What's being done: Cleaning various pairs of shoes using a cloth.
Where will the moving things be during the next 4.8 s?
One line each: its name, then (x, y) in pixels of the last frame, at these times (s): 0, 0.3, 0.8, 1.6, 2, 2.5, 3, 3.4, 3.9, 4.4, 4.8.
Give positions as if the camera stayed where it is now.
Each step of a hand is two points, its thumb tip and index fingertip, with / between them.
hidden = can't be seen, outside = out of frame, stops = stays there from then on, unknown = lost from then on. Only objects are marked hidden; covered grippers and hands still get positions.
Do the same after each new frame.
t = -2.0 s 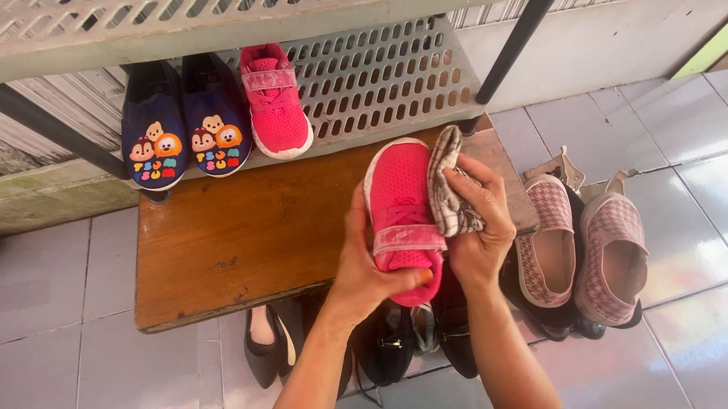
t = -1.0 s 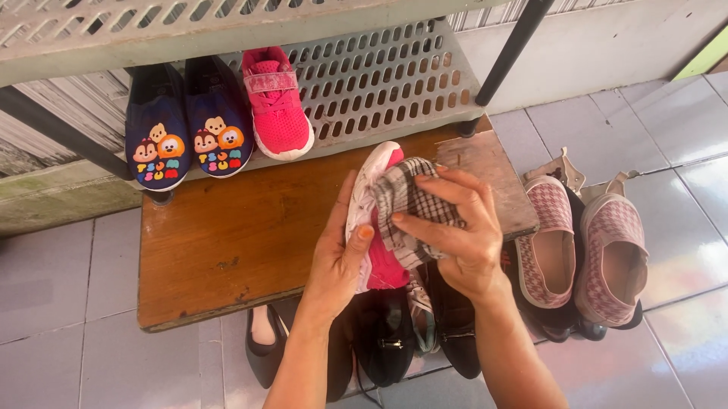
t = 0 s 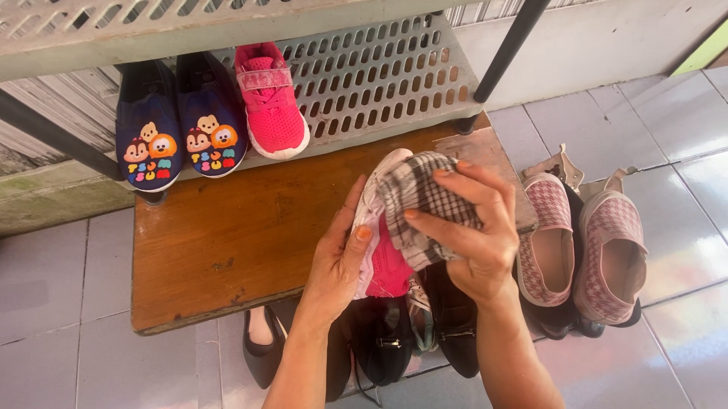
pink child's sneaker with velcro strap: (383, 231) (390, 228) (393, 237) (369, 237) (367, 234) (329, 198) (323, 182) (307, 187) (331, 192) (355, 211) (365, 238)
checkered cloth: (427, 208) (459, 191) (471, 187) (461, 181) (450, 179) (419, 222) (393, 213) (408, 206) (439, 194) (452, 193) (454, 203)
left hand: (366, 228)/(361, 180) (366, 230)/(364, 182) (351, 225)/(376, 201) (332, 211)/(383, 214) (331, 208)/(383, 214) (276, 207)/(305, 180) (342, 223)/(288, 176) (325, 218)/(266, 180) (349, 236)/(282, 172) (341, 247)/(320, 172) (359, 257)/(350, 193)
right hand: (430, 217)/(416, 209) (460, 207)/(446, 187) (469, 202)/(459, 175) (458, 196)/(449, 177) (456, 188)/(444, 176) (416, 233)/(410, 203) (397, 228)/(374, 218) (418, 220)/(394, 208) (440, 209)/(423, 194) (440, 209)/(439, 192) (456, 218)/(444, 197)

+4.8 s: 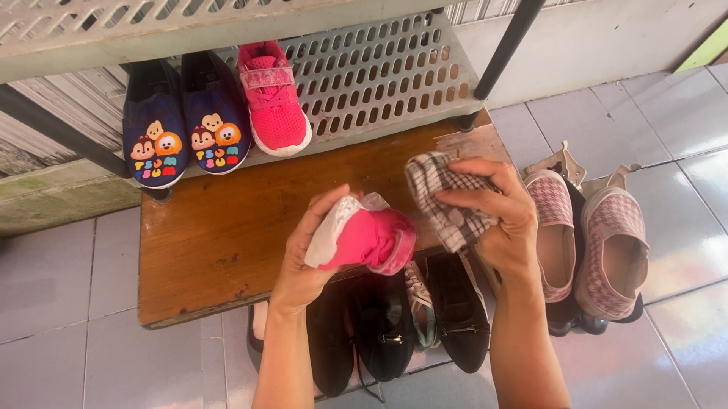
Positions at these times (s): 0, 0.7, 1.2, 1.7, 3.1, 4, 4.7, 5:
pink child's sneaker with velcro strap: (362, 235) (359, 264) (323, 215) (320, 206) (323, 196) (338, 207) (368, 226) (373, 236)
checkered cloth: (449, 199) (419, 224) (424, 205) (433, 189) (429, 191) (401, 206) (432, 194) (453, 184)
left hand: (357, 254)/(346, 190) (336, 266)/(348, 225) (314, 259)/(289, 168) (322, 247)/(281, 173) (328, 218)/(298, 188) (305, 214)/(326, 196) (333, 216)/(348, 189) (347, 228)/(353, 199)
right hand: (452, 214)/(439, 193) (453, 238)/(408, 221) (459, 226)/(418, 196) (446, 196)/(426, 184) (434, 204)/(412, 185) (425, 215)/(395, 202) (442, 204)/(420, 193) (463, 193)/(438, 182)

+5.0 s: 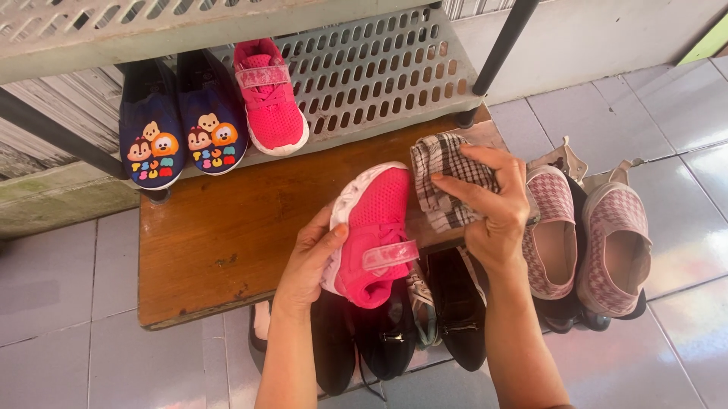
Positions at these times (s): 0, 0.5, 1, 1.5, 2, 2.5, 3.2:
pink child's sneaker with velcro strap: (372, 235) (374, 232) (382, 234) (383, 231) (385, 257) (347, 168) (345, 95)
checkered cloth: (450, 182) (440, 183) (448, 178) (443, 204) (444, 193) stops
left hand: (346, 227)/(352, 198) (367, 232)/(358, 193) (372, 244)/(366, 198) (379, 251)/(369, 200) (365, 255)/(365, 201) (318, 198)/(279, 144) (349, 162)/(335, 128)
right hand: (462, 191)/(436, 180) (454, 189)/(425, 183) (468, 189)/(438, 170) (437, 225)/(434, 173) (426, 217)/(418, 190) (404, 198)/(399, 175) (377, 134)/(380, 121)

